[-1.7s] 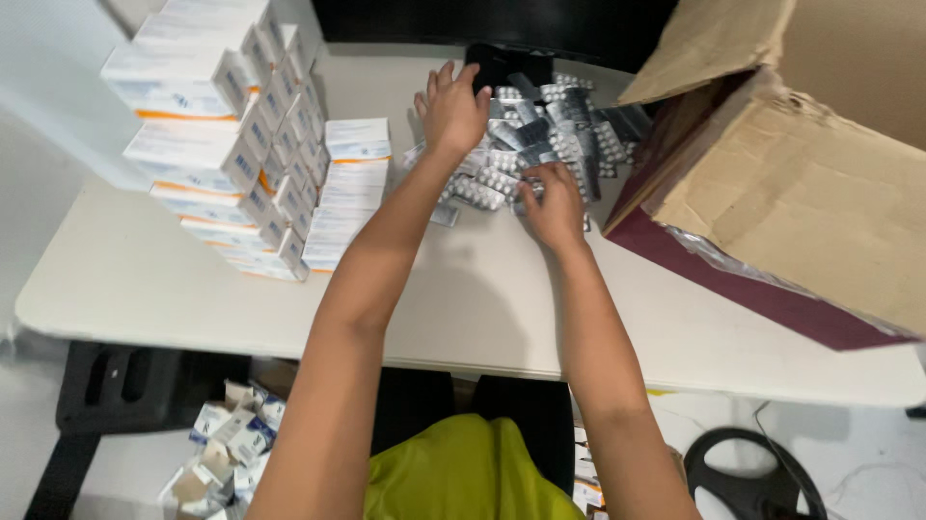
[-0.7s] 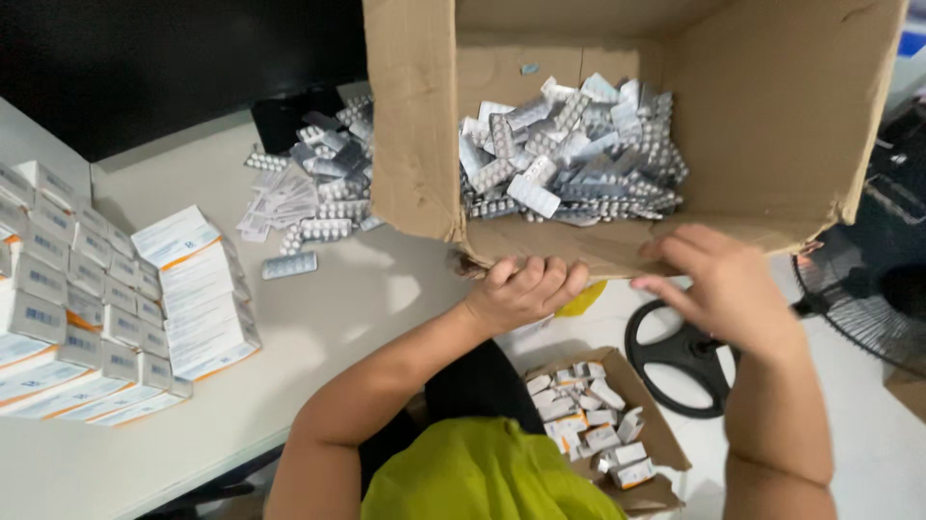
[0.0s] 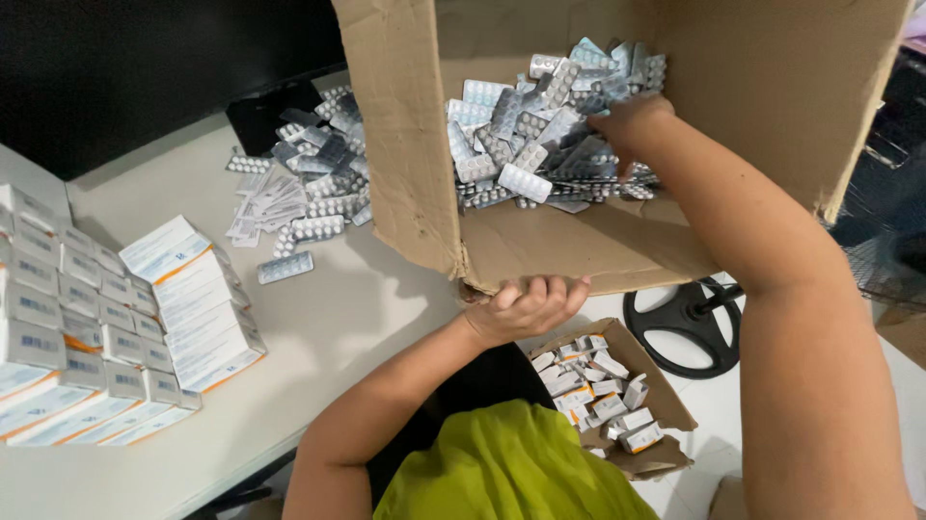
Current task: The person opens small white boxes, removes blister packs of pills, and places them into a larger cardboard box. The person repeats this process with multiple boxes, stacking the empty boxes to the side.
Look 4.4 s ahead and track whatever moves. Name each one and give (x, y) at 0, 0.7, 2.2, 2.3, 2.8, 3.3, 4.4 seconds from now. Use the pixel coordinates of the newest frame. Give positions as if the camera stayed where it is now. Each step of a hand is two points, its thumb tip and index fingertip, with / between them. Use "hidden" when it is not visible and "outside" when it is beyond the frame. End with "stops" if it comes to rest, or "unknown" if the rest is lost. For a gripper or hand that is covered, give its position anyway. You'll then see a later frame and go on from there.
large cardboard box with maroon sides: (608, 144) (601, 129) (621, 82) stops
handful of silver blister packs: (596, 144) (584, 158) hidden (259, 118) (363, 147) hidden hidden
left hand: (561, 291)/(581, 275) (562, 296)/(581, 279) (294, 168)/(239, 150) (275, 192)/(238, 179) (368, 219)/(345, 192) (521, 255)/(518, 222) (579, 437)/(577, 410)
right hand: (626, 183)/(593, 122) (587, 179)/(564, 141) unknown

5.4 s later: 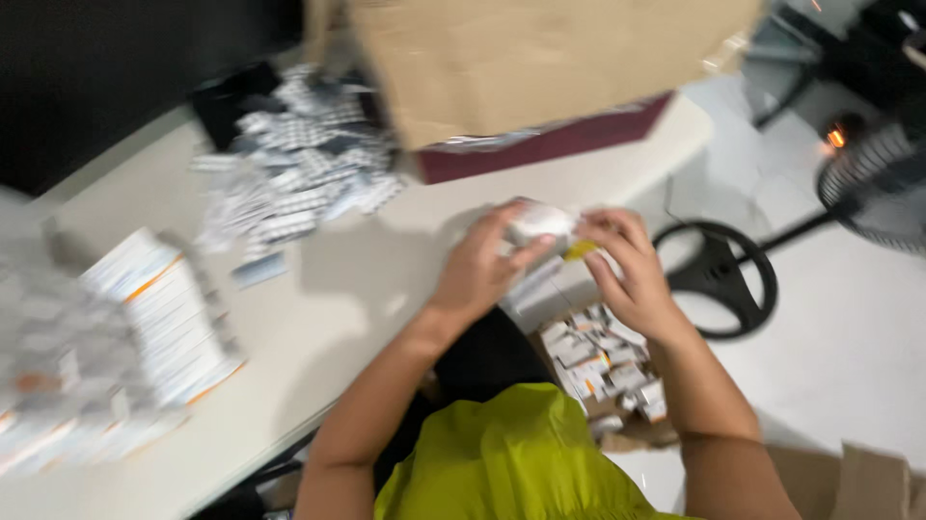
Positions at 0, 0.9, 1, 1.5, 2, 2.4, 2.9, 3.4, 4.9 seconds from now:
small white medicine box with orange stripe: (538, 224) (261, 214) (264, 214) (283, 210) (275, 214) (277, 218) (268, 214) (205, 227) (271, 228)
silver blister pack of white pills: hidden hidden hidden hidden hidden (294, 163) (293, 141) (334, 158) hidden
left hand: (527, 253)/(537, 226) (265, 233)/(216, 222) (269, 233)/(220, 221) (291, 228)/(249, 216) (293, 230)/(259, 226) (286, 227)/(255, 227) (281, 227)/(245, 240) (217, 228)/(192, 245) (295, 236)/(242, 214)
right hand: (585, 260)/(572, 234) (266, 194)/(260, 192) (273, 200)/(269, 194) (293, 198)/(294, 198) (282, 207)/(260, 194) (303, 181)/(291, 172) (310, 135)/(310, 129) (327, 159)/(324, 141) (282, 245)/(258, 219)

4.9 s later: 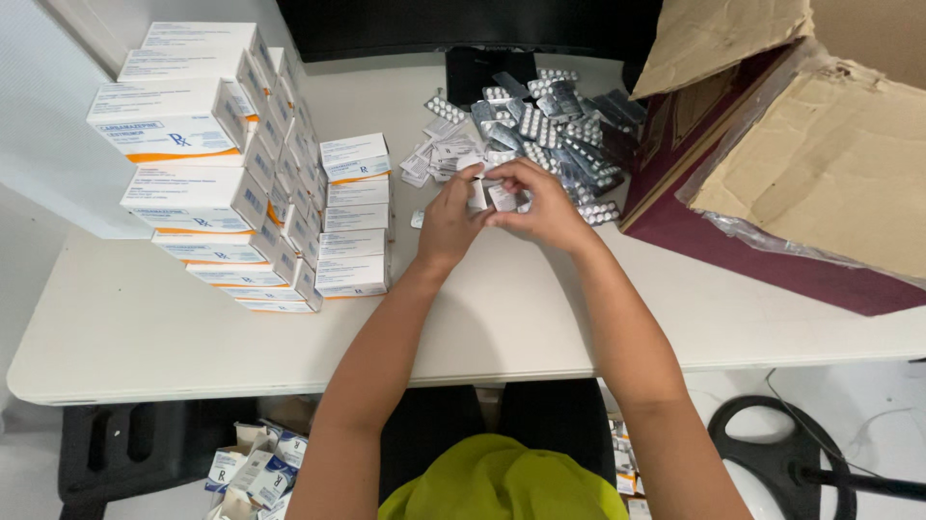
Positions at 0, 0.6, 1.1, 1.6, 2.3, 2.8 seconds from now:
small white medicine box with orange stripe: (482, 192) (470, 188) (475, 189) (454, 171) (417, 189) (417, 189)
silver blister pack of white pills: hidden hidden hidden (488, 195) (486, 168) (485, 193)
left hand: (497, 212)/(478, 167) (501, 201)/(465, 183) (492, 207)/(476, 177) (473, 186)/(446, 156) (481, 182)/(453, 150) (442, 170)/(449, 164)
right hand: (494, 215)/(492, 181) (520, 168)/(533, 165) (505, 184)/(522, 178) (490, 212)/(491, 187) (494, 192)/(505, 177) (518, 185)/(520, 176)

